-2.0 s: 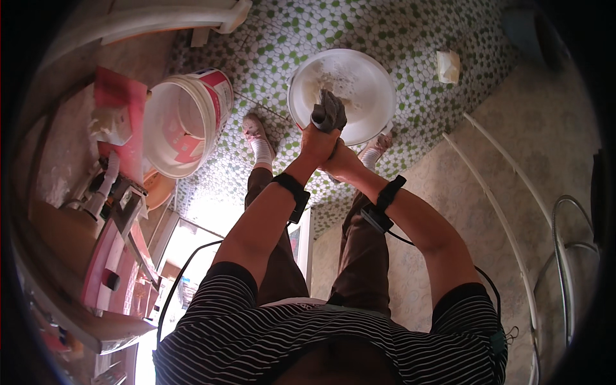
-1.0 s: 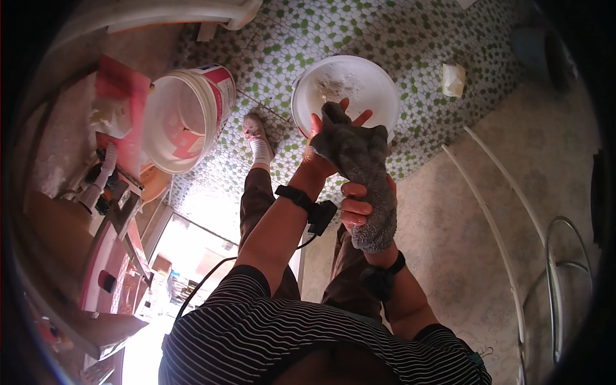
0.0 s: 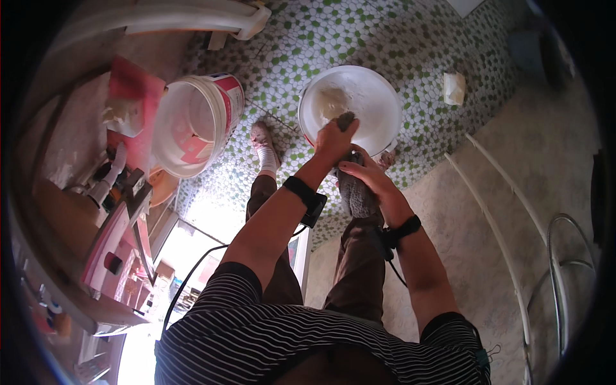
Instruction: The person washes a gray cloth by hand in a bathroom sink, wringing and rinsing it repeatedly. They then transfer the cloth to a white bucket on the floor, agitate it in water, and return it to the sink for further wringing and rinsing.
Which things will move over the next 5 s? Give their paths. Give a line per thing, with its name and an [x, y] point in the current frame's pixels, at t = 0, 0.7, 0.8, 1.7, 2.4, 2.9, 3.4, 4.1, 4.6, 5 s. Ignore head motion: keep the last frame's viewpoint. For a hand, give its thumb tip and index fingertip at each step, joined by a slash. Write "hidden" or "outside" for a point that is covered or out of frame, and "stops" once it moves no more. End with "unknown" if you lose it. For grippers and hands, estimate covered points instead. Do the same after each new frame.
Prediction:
gray cloth: [352, 171] [358, 192] [355, 209] [350, 222] [379, 273] [401, 279] [451, 263] [348, 351] [357, 305] [361, 293]
left hand: [355, 123]/[345, 119] [309, 137]/[343, 132] [322, 144]/[350, 148] [347, 143]/[345, 163] [381, 247]/[383, 171] [407, 323]/[436, 336] [354, 211]/[367, 199] [404, 272]/[384, 301] [408, 254]/[384, 266] [423, 221]/[411, 216]
right hand: [341, 166]/[341, 151] [381, 183]/[343, 173] [376, 200]/[341, 190] [331, 222]/[342, 183] [404, 262]/[385, 237] [385, 276]/[380, 251] [502, 282]/[551, 228] outside [317, 345]/[311, 354] [345, 338]/[342, 350]

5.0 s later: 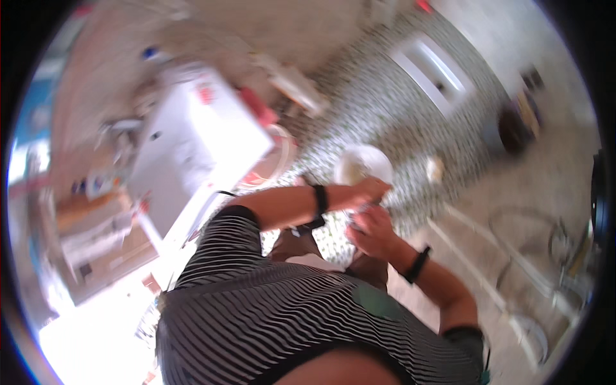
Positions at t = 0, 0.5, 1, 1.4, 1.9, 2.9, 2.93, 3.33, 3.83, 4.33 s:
gray cloth: [361, 215] [424, 189] [194, 159] [165, 170] [169, 169] [189, 170] [191, 169] [204, 178] [176, 168] [194, 158]
left hand: [389, 187]/[386, 193] [393, 205]/[389, 184] [174, 173]/[167, 158] [182, 187]/[167, 173] [148, 173]/[149, 168] [177, 204]/[172, 197] [178, 202]/[175, 195] [179, 187]/[196, 170] [173, 176]/[174, 163] [163, 184]/[170, 178]
right hand: [353, 233]/[352, 229] [452, 171]/[458, 159] [214, 133]/[218, 142] [136, 168]/[149, 168] [188, 138]/[190, 128] [199, 147]/[198, 135] [199, 145]/[199, 130] [190, 172]/[191, 164] [161, 192]/[160, 181] [186, 137]/[192, 131]

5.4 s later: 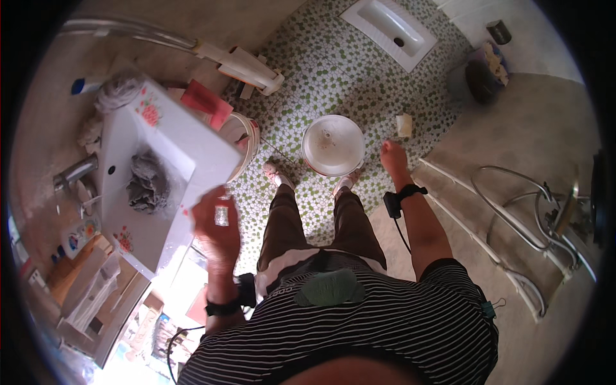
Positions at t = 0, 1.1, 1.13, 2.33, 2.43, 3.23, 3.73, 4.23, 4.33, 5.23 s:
white bucket with red handle: [333, 145] [333, 145] [333, 145] [385, 109] [390, 97] [388, 33] [383, 20] [386, 20] [386, 21] [414, 9]
thin bamboo stick: hidden hidden hidden hidden hidden hidden hidden [405, 1] [402, 7] outside
left hand: [229, 197]/[225, 190] [319, 178]/[321, 176] [318, 178]/[319, 177] [352, 135]/[346, 131] [359, 119]/[353, 116] [376, 37]/[371, 40] [377, 20]/[372, 23] [370, 24]/[365, 26] [365, 30]/[361, 31] [411, 38]/[405, 28]
right hand: [382, 146]/[384, 147] [322, 183]/[323, 183] [322, 182]/[323, 182] [397, 102]/[403, 112] [406, 88]/[411, 100] [404, 13]/[405, 26] [399, 4]/[399, 16] [396, 3]/[398, 14] [394, 4]/[396, 14] [418, 7]/[423, 15]

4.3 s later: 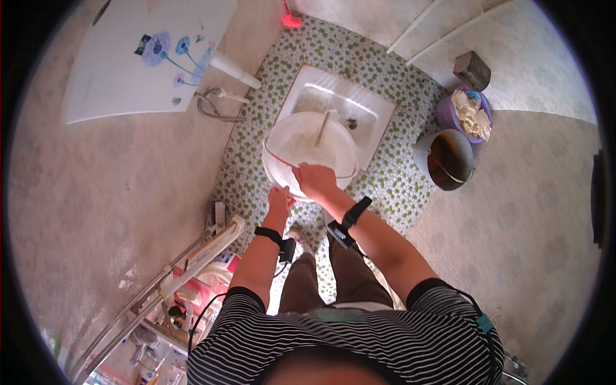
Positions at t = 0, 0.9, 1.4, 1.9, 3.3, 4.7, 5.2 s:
white bucket with red handle: [309, 156] [318, 174] [302, 194] [310, 186] [296, 154] [281, 122] [280, 132]
thin bamboo stick: [321, 130] [329, 146] [336, 197] [260, 219] [289, 158] [316, 153] [310, 165]
left hand: [288, 184]/[285, 182] [343, 168]/[335, 152] [339, 198]/[333, 198] [253, 205]/[259, 204] [295, 159]/[291, 167] [325, 142]/[322, 142] [322, 150]/[319, 149]
right hand: [297, 168]/[306, 174] [312, 204]/[322, 209] [301, 233]/[312, 235] [309, 208]/[316, 211] [311, 142]/[317, 151] [362, 127]/[357, 146] [360, 133]/[362, 144]

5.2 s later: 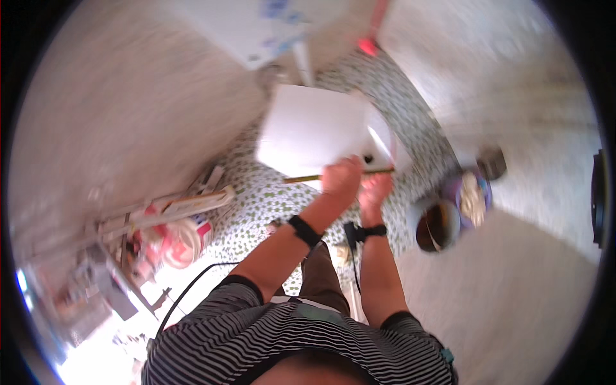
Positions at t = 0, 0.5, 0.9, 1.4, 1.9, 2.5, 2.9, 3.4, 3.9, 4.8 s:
white bucket with red handle: [322, 135] [295, 196] [185, 262] [104, 365] [104, 343] [93, 319] [95, 322] [95, 323] [92, 325] [97, 330]
thin bamboo stick: [339, 175] [268, 200] [187, 269] [122, 366] [113, 363] [105, 339] [108, 334] [106, 329] [105, 330] [112, 337]
left hand: [355, 168]/[353, 166] [276, 208]/[272, 207] [187, 263]/[191, 256] [118, 364]/[125, 367] [102, 355]/[108, 355] [95, 331]/[99, 333] [99, 326]/[103, 328] [97, 321]/[101, 325] [98, 324]/[101, 326] [104, 330]/[107, 332]
right hand: [385, 170]/[382, 180] [338, 194]/[335, 203] [180, 284]/[178, 269] unknown

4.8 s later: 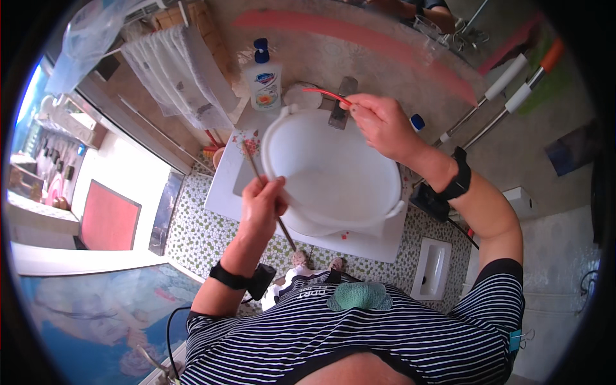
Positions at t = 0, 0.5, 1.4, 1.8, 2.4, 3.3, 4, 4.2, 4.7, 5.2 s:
white bucket with red handle: [330, 171] [335, 176] [327, 169] [329, 194] [399, 242] [416, 205] [325, 224] [318, 206] [312, 202] [338, 216]
thin bamboo stick: [269, 197] [273, 196] [274, 168] [263, 189] [307, 289] [328, 230] [255, 179] [296, 128] [342, 155] [351, 182]
left hand: [283, 176]/[281, 184] [284, 173]/[282, 185] [291, 143]/[285, 157] [278, 153]/[284, 174] [315, 274]/[319, 275] [322, 206]/[327, 203] [286, 167]/[276, 179] [318, 142]/[303, 145] [349, 169]/[331, 162] [359, 194]/[340, 189]
right hand: [353, 107]/[342, 107] [350, 103]/[340, 106] [346, 91]/[343, 101] [323, 106]/[314, 112] [436, 205]/[423, 208] [484, 208]/[460, 204] [403, 175]/[403, 147] [397, 168]/[399, 166] [380, 186]/[384, 169] [394, 207]/[407, 192]

